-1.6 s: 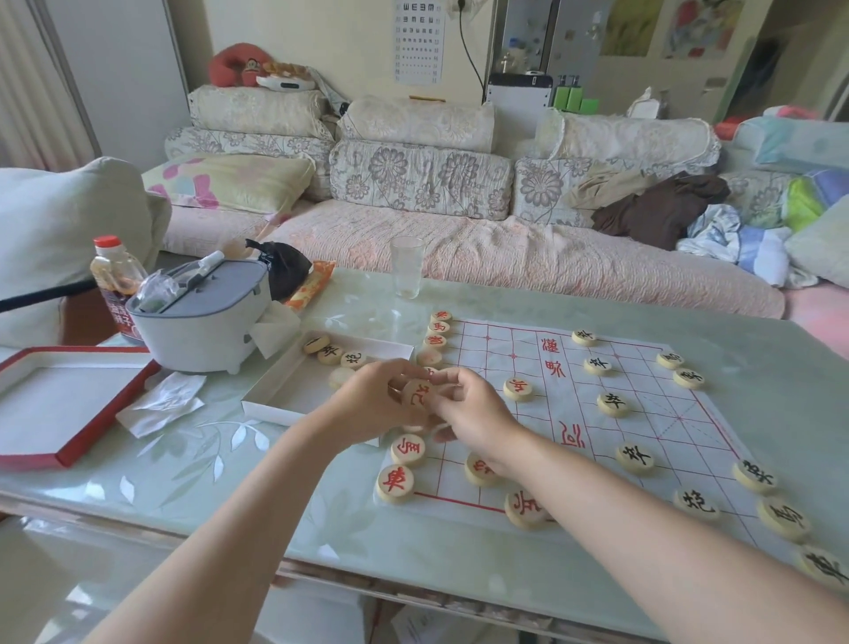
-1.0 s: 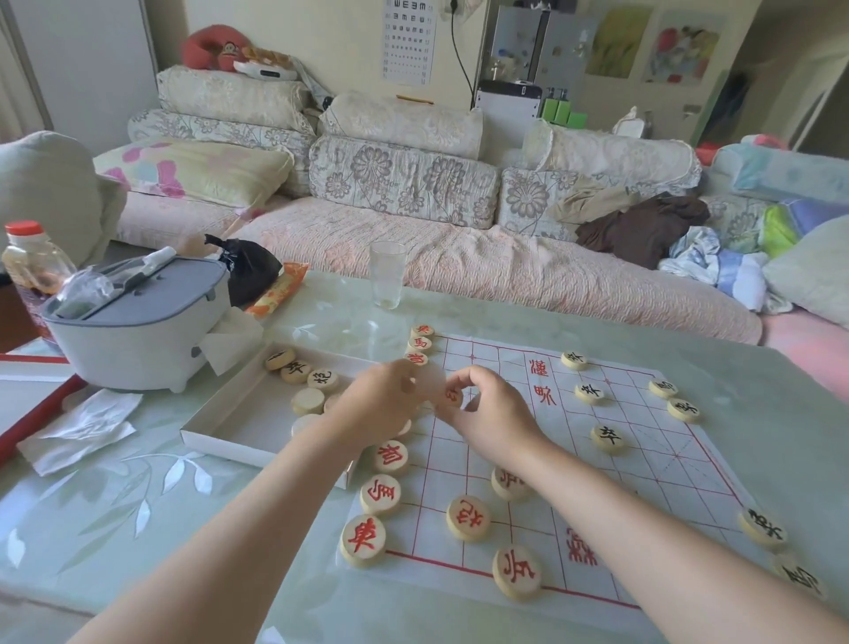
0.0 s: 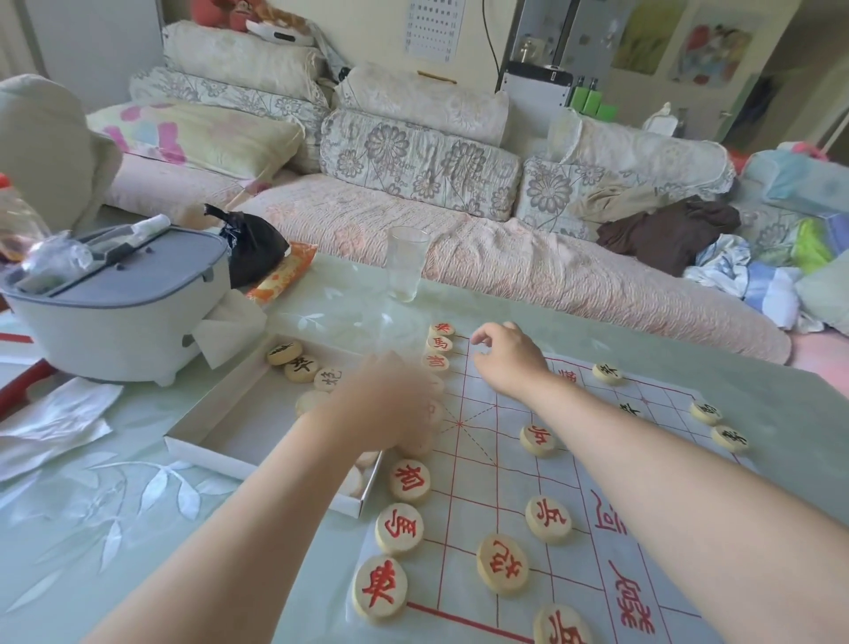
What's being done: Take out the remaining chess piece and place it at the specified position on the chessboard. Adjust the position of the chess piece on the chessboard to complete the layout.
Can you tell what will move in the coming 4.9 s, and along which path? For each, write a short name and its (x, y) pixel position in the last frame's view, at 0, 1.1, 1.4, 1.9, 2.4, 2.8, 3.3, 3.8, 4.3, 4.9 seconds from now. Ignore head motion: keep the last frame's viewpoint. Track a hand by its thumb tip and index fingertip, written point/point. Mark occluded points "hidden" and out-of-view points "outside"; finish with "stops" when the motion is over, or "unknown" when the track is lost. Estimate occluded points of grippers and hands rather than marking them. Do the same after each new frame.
black advisor chess piece: hidden (291, 399) (283, 393) (303, 373) (488, 389) (578, 397) (589, 413) (610, 403) (664, 420) (758, 478)
black cannon chess piece: (330, 378) (332, 384) (329, 386) (339, 373) (542, 387) (663, 410) (647, 394) stops
left hand: (421, 396)/(428, 374) (271, 387)/(280, 377) (275, 397)/(273, 381) (300, 381)/(292, 357) (506, 406)/(496, 371) (609, 412)/(589, 380) (610, 416)/(601, 398) (630, 424)/(630, 385) (701, 453)/(689, 408) (677, 481)/(677, 474)
right hand: (477, 351)/(471, 343) (318, 394)/(322, 383) (313, 391)/(320, 387) (322, 372)/(336, 357) (529, 389)/(538, 377) (653, 414)/(661, 398) (641, 393)/(645, 392) (637, 396)/(624, 402) (685, 428)/(691, 419) (774, 475)/(785, 481)

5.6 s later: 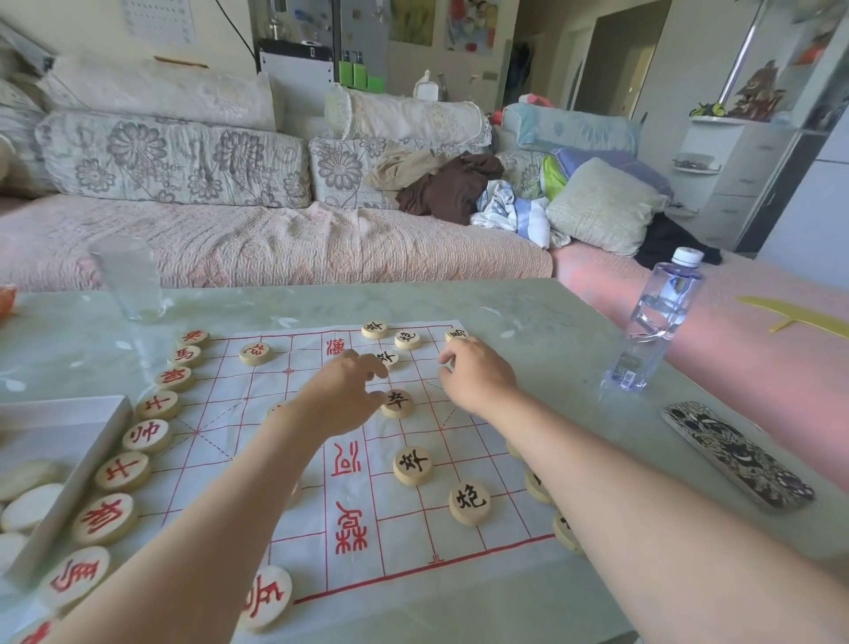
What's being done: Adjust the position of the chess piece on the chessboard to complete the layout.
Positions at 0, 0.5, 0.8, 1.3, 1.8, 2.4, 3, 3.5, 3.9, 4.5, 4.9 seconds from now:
black chariot chess piece: outside outside outside outside outside outside (218, 388) (346, 440) (352, 462) (387, 463) (402, 432)
black soldier chess piece: outside outside outside outside (5, 446) (15, 422) (261, 374) (405, 441) (422, 520) (433, 552) (433, 552)
left hand: (386, 386)/(387, 368) (153, 415)/(165, 393) outside outside outside outside (206, 402)/(199, 367) (354, 464)/(356, 420) (358, 490)/(362, 442) (394, 503)/(403, 444) (405, 450)/(405, 426)
right hand: (446, 365)/(440, 359) (215, 425)/(209, 420) (51, 459)/(30, 449) outside outside outside (225, 384)/(232, 368) (386, 456)/(386, 426) (422, 549)/(412, 507) (419, 455)/(420, 454) (403, 440)/(405, 415)

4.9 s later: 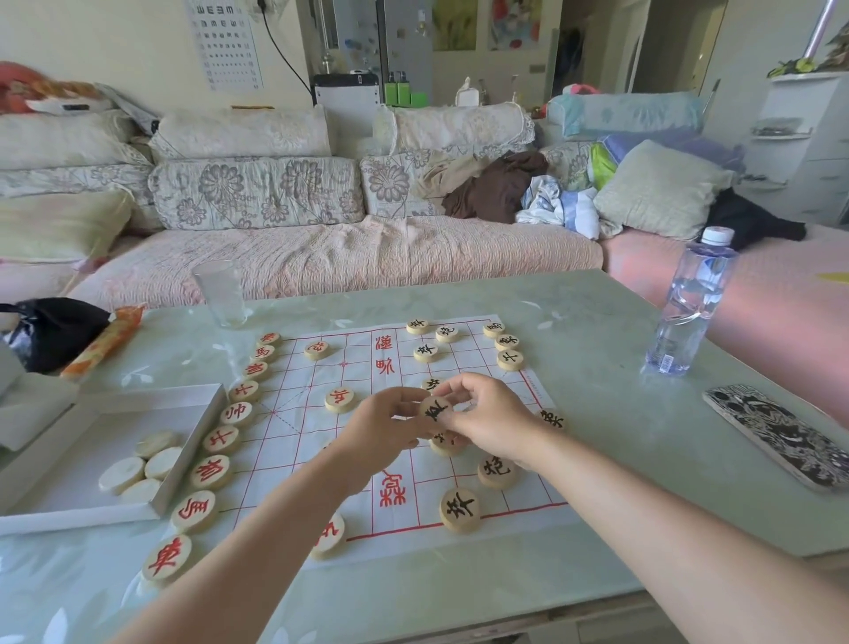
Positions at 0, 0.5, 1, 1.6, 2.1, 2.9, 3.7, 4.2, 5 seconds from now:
black chariot chess piece: (435, 409) (467, 338) (493, 309) (489, 312) stops
black general chess piece: (121, 474) (121, 474) hidden hidden hidden (125, 470) (110, 468) (143, 420) (287, 400)
red soldier chess piece: (158, 444) (158, 444) hidden hidden hidden (163, 435) (170, 429) (185, 399) (347, 362)
left hand: (435, 422)/(435, 401) (421, 346)/(418, 333) (415, 350)/(411, 339) (402, 342)/(403, 332) (261, 366)/(267, 359) (116, 487)/(133, 450) (99, 475)/(113, 441) (144, 432)/(132, 400) (290, 413)/(286, 381)
right hand: (433, 413)/(435, 393) (454, 343)/(466, 329) (487, 309)/(495, 306) (462, 301)/(458, 308) (281, 354)/(282, 356) (157, 441)/(142, 428) (163, 436)/(148, 412) (168, 408)/(167, 381) (331, 365)/(344, 359)

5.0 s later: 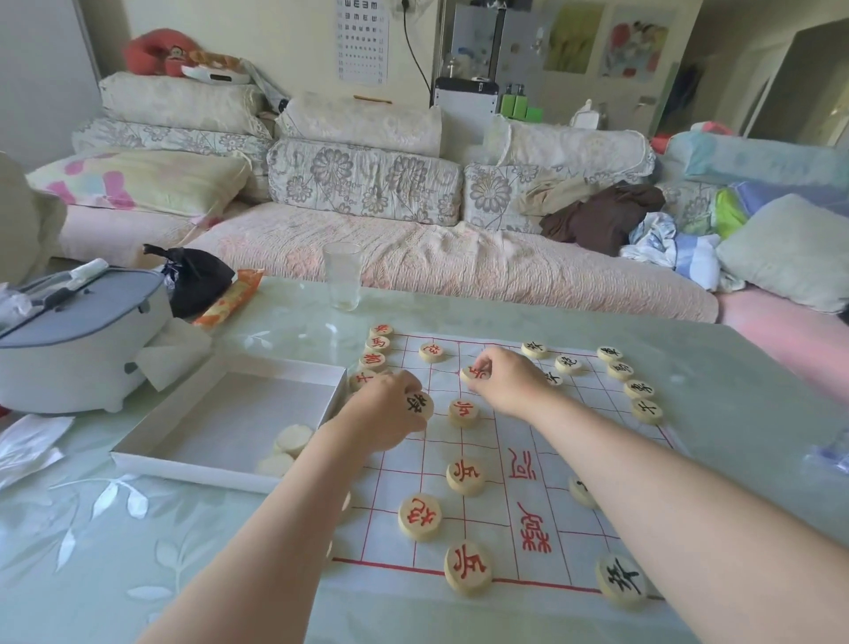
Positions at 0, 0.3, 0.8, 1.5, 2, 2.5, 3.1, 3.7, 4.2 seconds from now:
black general chess piece: (417, 402) (421, 394) (445, 400) (563, 416) (681, 438) (659, 429) (665, 434) stops
red soldier chess piece: (295, 440) (295, 440) (295, 440) (295, 440) (295, 440) (295, 440) (295, 440) (295, 440) (293, 416)
left hand: (424, 418)/(419, 383) (424, 407)/(421, 373) (455, 421)/(449, 379) (555, 428)/(552, 418) (640, 447)/(643, 439) (631, 447)/(636, 433) (456, 407)/(462, 390) (287, 454)/(270, 440) (274, 438)/(268, 430)
right hand: (464, 376)/(475, 371) (456, 368)/(461, 366) (460, 378)/(451, 385) (554, 433)/(566, 408) (679, 441)/(690, 433) (669, 428)/(659, 416) (498, 416)/(486, 410) (303, 419)/(284, 402) (291, 412)/(276, 408)

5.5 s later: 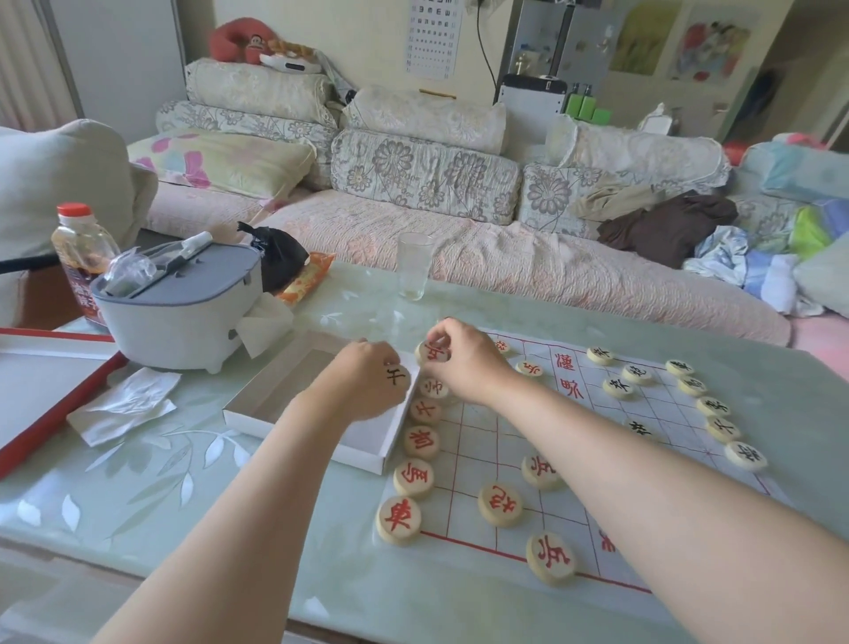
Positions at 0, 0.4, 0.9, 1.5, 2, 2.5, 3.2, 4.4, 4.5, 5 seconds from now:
black advisor chess piece: (394, 374) (467, 372) (468, 363) (526, 383) (621, 428) (778, 468) hidden (769, 488) stops
red soldier chess piece: (432, 352) (531, 346) (519, 339) stops
left hand: (399, 376)/(394, 363) (474, 368)/(462, 371) (474, 364)/(471, 345) (551, 389)/(529, 349) (628, 445)/(615, 416) (696, 493)/(692, 479) (664, 479)/(663, 456) (510, 502)/(513, 463) (511, 489)/(514, 455) (509, 522)/(513, 463)
right hand: (420, 363)/(429, 339) (522, 351)/(531, 342) (520, 332)/(521, 331) (527, 374)/(533, 365) (631, 458)/(628, 429) (771, 470)/(782, 468) (728, 476)/(715, 478) (554, 517)/(552, 494) (560, 477)/(564, 462) (540, 480)/(535, 438)

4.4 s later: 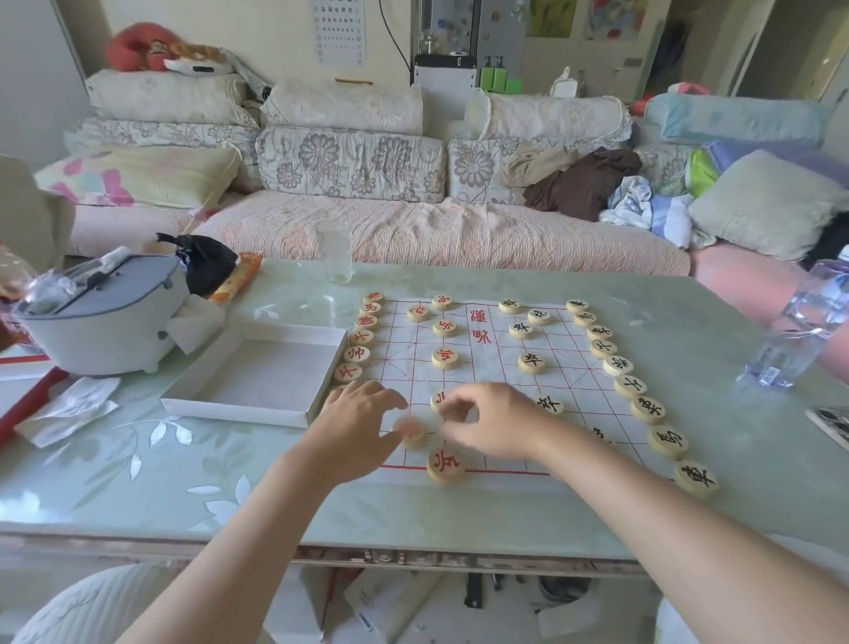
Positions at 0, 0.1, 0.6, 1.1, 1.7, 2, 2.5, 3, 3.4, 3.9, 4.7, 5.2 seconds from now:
white cardboard box tray: (260, 373) (260, 373) (260, 373) (260, 373) (260, 373) (260, 373) (260, 373) (231, 356) stops
left hand: (406, 425)/(409, 396) (407, 415)/(411, 390) (410, 442)/(416, 399) (404, 453)/(403, 407) (405, 431)/(403, 407) (383, 406)/(385, 386) (254, 408)/(258, 387) (214, 405)/(209, 380) (278, 418)/(284, 399) (327, 463)/(310, 439) (327, 467)/(320, 434) (322, 426)/(328, 418)
right hand: (435, 427)/(441, 414) (444, 399)/(451, 388) (438, 408)/(437, 378) (395, 437)/(395, 418) (403, 430)/(398, 410) (401, 423)/(390, 392) (281, 417)/(269, 391) (256, 396)/(244, 384) (309, 397)/(296, 394) (329, 453)/(307, 440) (331, 446)/(318, 430) (325, 430)/(330, 417)

